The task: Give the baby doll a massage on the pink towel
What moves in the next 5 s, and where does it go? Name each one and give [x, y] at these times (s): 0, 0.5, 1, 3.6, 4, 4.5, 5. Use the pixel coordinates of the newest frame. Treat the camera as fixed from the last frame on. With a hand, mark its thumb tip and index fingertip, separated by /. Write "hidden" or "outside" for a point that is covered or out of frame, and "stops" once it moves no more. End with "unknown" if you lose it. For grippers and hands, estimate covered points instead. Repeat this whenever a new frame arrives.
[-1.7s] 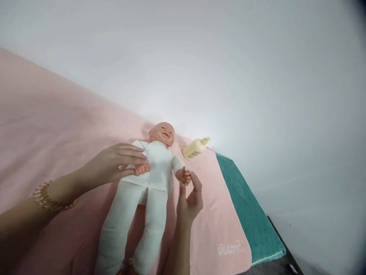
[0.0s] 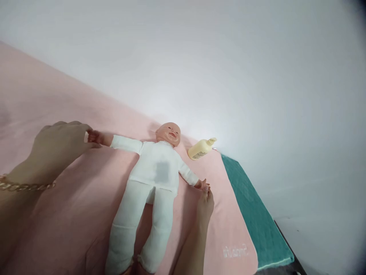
right hand: [207, 185]/[204, 185] [204, 184]/[205, 185] [208, 182]/[213, 180] [206, 183]/[211, 181] [196, 186]/[205, 178] [170, 184]/[169, 176] [176, 184]/[176, 176]

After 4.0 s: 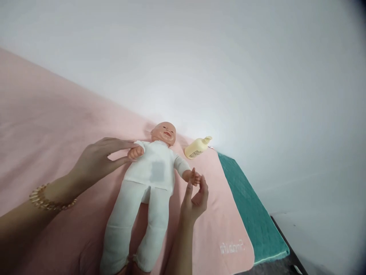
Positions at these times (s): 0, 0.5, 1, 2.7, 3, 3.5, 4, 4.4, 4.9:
left hand: [134, 151]/[137, 147] [145, 172]/[155, 173] [143, 168]/[151, 169] [102, 139]/[98, 137] [119, 138]/[117, 129] [148, 172]/[154, 165] [147, 172]/[155, 170] [134, 148]/[136, 141] [100, 133]/[90, 133]
right hand: [191, 184]/[201, 176] [166, 182]/[164, 175] [171, 183]/[171, 175] [203, 181]/[205, 182] [202, 181]/[210, 179] [173, 183]/[179, 174] [165, 182]/[165, 177] [202, 182]/[206, 179] [198, 182]/[200, 186]

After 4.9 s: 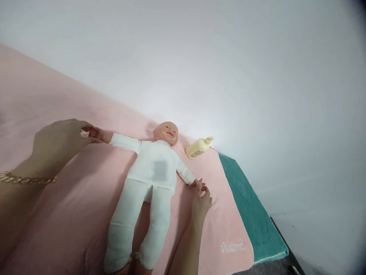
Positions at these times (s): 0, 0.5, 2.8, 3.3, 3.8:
left hand: [104, 132]/[93, 131] [99, 139]/[92, 141] unknown
right hand: [199, 182]/[201, 186] [201, 183]/[203, 182] [204, 183]/[202, 180] [199, 181]/[203, 180] [204, 184]/[210, 174]

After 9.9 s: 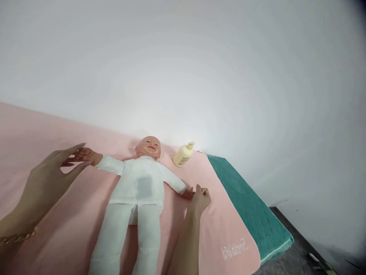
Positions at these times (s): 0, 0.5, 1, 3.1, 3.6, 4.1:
left hand: [81, 159]/[82, 145] [87, 158]/[88, 145] [122, 175]/[123, 171] [83, 161]/[77, 157] [106, 170]/[109, 161] [127, 189]/[134, 188]

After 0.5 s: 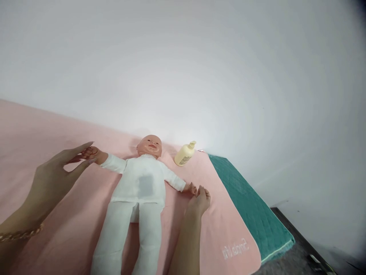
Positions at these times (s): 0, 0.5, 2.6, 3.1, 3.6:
left hand: [89, 157]/[90, 144] [124, 174]/[125, 169] [85, 159]/[79, 156] [108, 168]/[111, 159] [129, 187]/[136, 187]

